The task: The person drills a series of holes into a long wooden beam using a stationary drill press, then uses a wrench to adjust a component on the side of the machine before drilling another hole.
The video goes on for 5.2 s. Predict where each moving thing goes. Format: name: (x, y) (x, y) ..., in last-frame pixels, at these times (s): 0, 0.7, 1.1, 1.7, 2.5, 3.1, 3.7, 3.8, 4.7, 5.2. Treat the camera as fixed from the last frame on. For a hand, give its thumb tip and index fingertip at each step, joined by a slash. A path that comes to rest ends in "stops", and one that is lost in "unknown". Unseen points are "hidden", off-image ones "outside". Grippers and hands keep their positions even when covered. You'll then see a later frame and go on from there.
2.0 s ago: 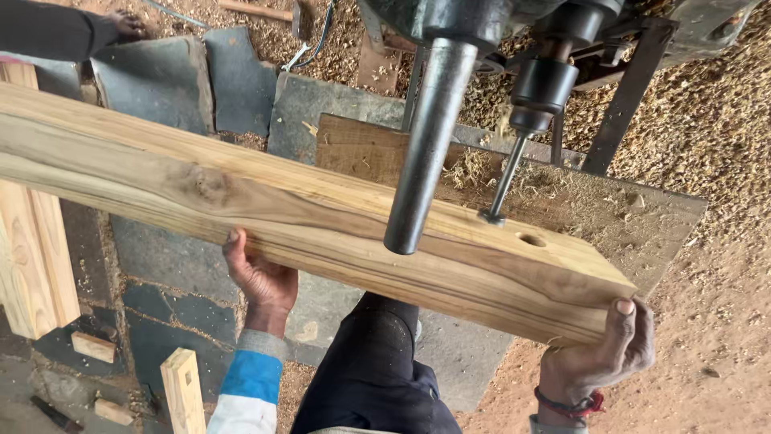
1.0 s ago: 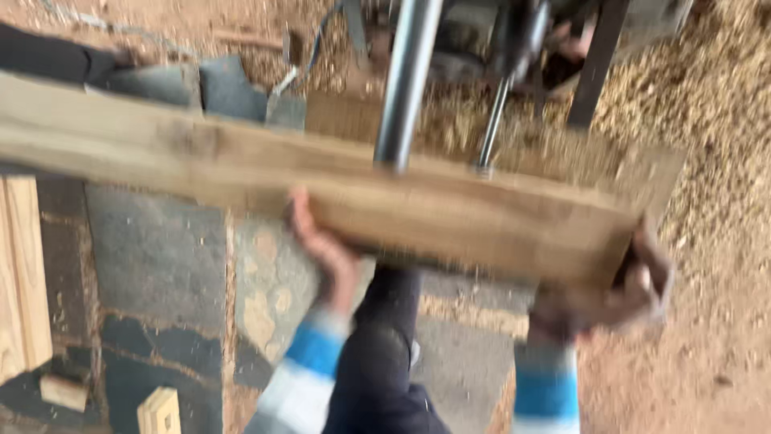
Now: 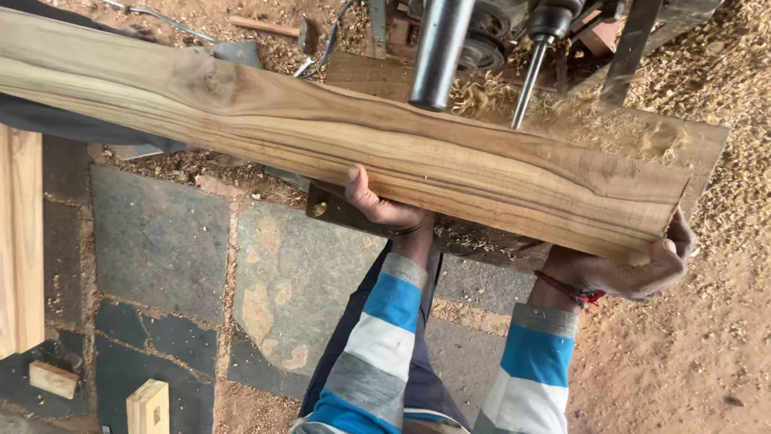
long wooden beam: (337, 135) (343, 122) (344, 112) (344, 110) (341, 108) (338, 107) (335, 102) (336, 103) (320, 104) (287, 110)
left hand: (365, 180)/(368, 163) (369, 167)/(357, 158) (379, 157)/(356, 151) (381, 151)/(359, 146) (375, 154)/(361, 143) (371, 151)/(362, 136) (360, 148)/(360, 129) (362, 146)/(361, 127) (375, 141)/(354, 132) (363, 139)/(311, 146)
right hand: (666, 254)/(652, 239) (662, 231)/(657, 228) (668, 228)/(662, 218) (677, 231)/(664, 203) (676, 216)/(675, 186) (671, 209)/(670, 183) (673, 199)/(675, 164) (671, 196)/(675, 161) (666, 179)/(669, 141) (676, 144)/(661, 115)

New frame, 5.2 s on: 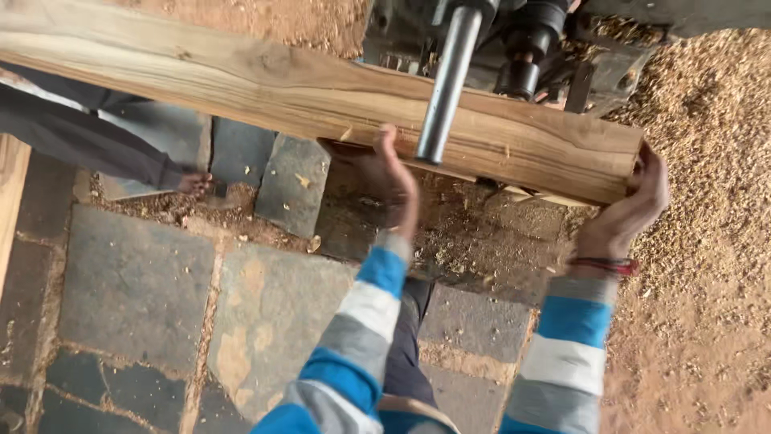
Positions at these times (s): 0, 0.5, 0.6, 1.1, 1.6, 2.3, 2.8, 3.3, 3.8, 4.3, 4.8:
long wooden beam: (319, 96) (298, 103) (295, 102) (275, 100) (268, 84) (264, 78) (275, 107) (309, 147) (353, 139) (342, 125) (290, 49)
left hand: (383, 135)/(331, 138) (310, 103)/(305, 95) (310, 106)/(308, 95) (303, 108)/(299, 100) (301, 112)/(302, 103) (272, 84)/(279, 76) (273, 129)/(276, 113) (282, 159)/(295, 154) (292, 154)/(300, 156) (299, 145)/(303, 144) (363, 99)/(338, 94)
right hand: (663, 167)/(650, 144) (590, 87)/(591, 97) (589, 88)/(592, 96) (582, 103)/(575, 110) (584, 107)/(572, 112) (597, 118)/(577, 126) (604, 195)/(574, 199) (621, 236)/(606, 227) (623, 216)/(603, 209) (609, 192)/(630, 189) (603, 163)/(602, 129)

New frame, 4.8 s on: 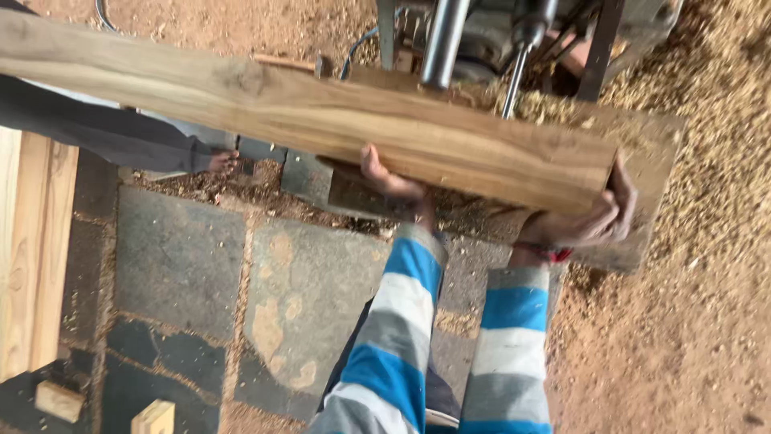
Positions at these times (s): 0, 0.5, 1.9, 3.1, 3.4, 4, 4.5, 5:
long wooden beam: (311, 115) (332, 96) (355, 86) (355, 82) (356, 80) (357, 77) (354, 77) (349, 72)
left hand: (381, 145)/(359, 139) (411, 146)/(370, 144) (416, 136)/(375, 135) (423, 131)/(374, 128) (423, 129)/(376, 126) (428, 126)/(377, 122) (424, 125)/(376, 122) (421, 119)/(378, 119)
right hand: (621, 198)/(619, 162) (610, 185)/(617, 147) (627, 176)/(636, 138) (621, 166)/(631, 130) (622, 162)/(630, 124) (617, 160)/(626, 124) (616, 159)/(624, 122) (620, 150)/(626, 115)

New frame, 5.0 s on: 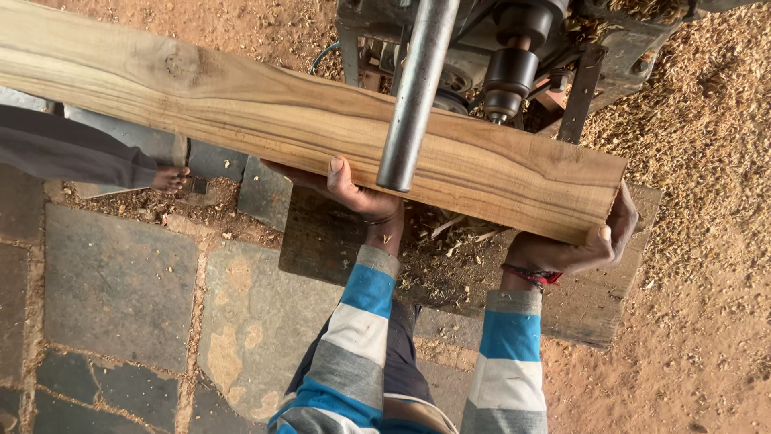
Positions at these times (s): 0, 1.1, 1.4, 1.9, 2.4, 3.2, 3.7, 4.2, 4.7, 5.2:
long wooden beam: (311, 123) (265, 191) (269, 188) (236, 201) (221, 270) (259, 307) (270, 324) (267, 323) (264, 323) (254, 310)
left hand: (393, 162)/(346, 162) (329, 204)/(258, 217) (262, 191)/(260, 162) (258, 207)/(228, 193) (241, 287)/(231, 250) (294, 351)/(263, 340) (279, 369)/(283, 328) (277, 366)/(281, 327) (276, 365)/(280, 327) (271, 349)/(273, 313)
right hand: (607, 228)/(611, 182) (600, 237)/(607, 183) (560, 176)/(564, 153) (552, 215)/(546, 225) (537, 315)/(533, 307) (520, 409)/(527, 374) outside/(520, 385) outside/(515, 384) outside/(514, 384) outside/(510, 376)

